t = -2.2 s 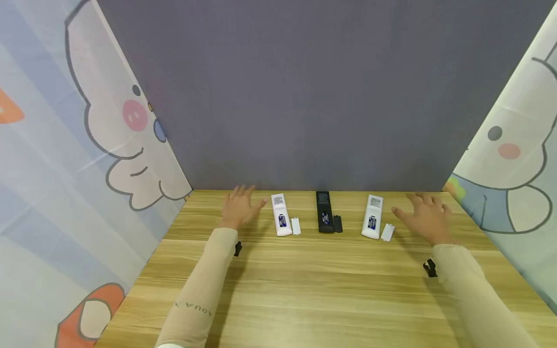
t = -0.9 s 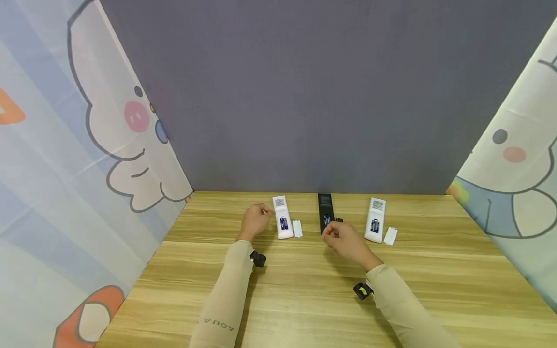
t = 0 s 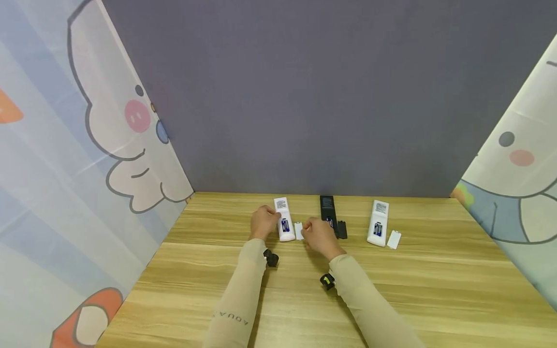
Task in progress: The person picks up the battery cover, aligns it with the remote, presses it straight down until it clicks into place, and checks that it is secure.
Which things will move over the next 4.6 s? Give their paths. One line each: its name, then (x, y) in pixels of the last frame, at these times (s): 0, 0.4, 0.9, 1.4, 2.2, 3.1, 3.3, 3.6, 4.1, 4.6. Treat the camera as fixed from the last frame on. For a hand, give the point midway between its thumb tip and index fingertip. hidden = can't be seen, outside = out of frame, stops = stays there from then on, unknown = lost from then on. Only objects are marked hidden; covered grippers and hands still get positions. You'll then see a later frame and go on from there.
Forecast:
white battery cover: (298, 231) (298, 231) (298, 231) (298, 231) (298, 231) (298, 230) (298, 230) (298, 228) (296, 223) (292, 219)
right hand: (302, 235) (300, 231) (300, 232) (300, 231) (299, 231) (300, 233) (300, 233) (299, 231) (298, 223) (295, 218)

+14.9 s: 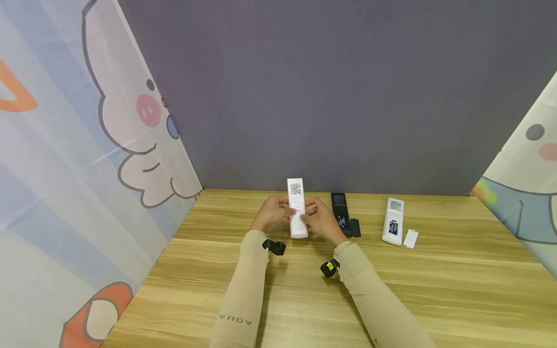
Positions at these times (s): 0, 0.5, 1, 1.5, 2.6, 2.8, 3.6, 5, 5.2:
right hand: (303, 212) (301, 212) (299, 214) (298, 215) (301, 220) (301, 220) (300, 222) (302, 227) (304, 229)

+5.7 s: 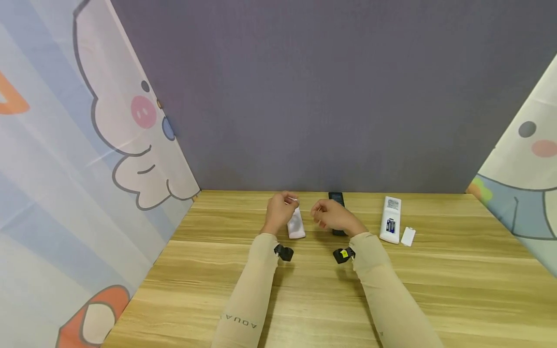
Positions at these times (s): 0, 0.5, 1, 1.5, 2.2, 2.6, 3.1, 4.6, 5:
black remote control: (337, 199) (337, 199) (337, 199) (337, 199) (343, 213) stops
left hand: (298, 201) (308, 200) (323, 209) (331, 217) (337, 219) (339, 214) stops
right hand: (313, 216) (341, 201) (356, 207) (358, 221) (357, 226) stops

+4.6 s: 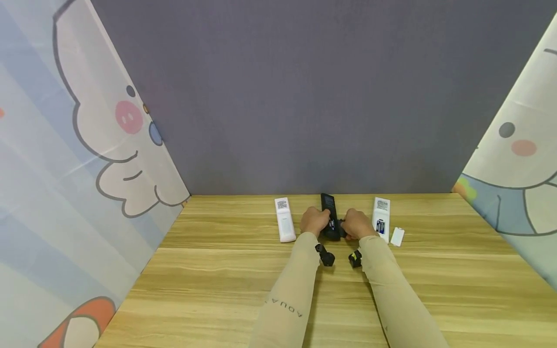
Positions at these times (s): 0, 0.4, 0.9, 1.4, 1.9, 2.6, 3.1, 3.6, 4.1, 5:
black battery cover: (342, 229) (343, 229) (343, 229) (345, 225) (349, 216) (341, 214) (336, 218) stops
left hand: (328, 218) (328, 216) (328, 214) (325, 211) (327, 209) (327, 207) stops
right hand: (346, 228) (346, 228) (345, 229) (349, 221) (354, 211) (347, 208) (343, 211) (340, 212) stops

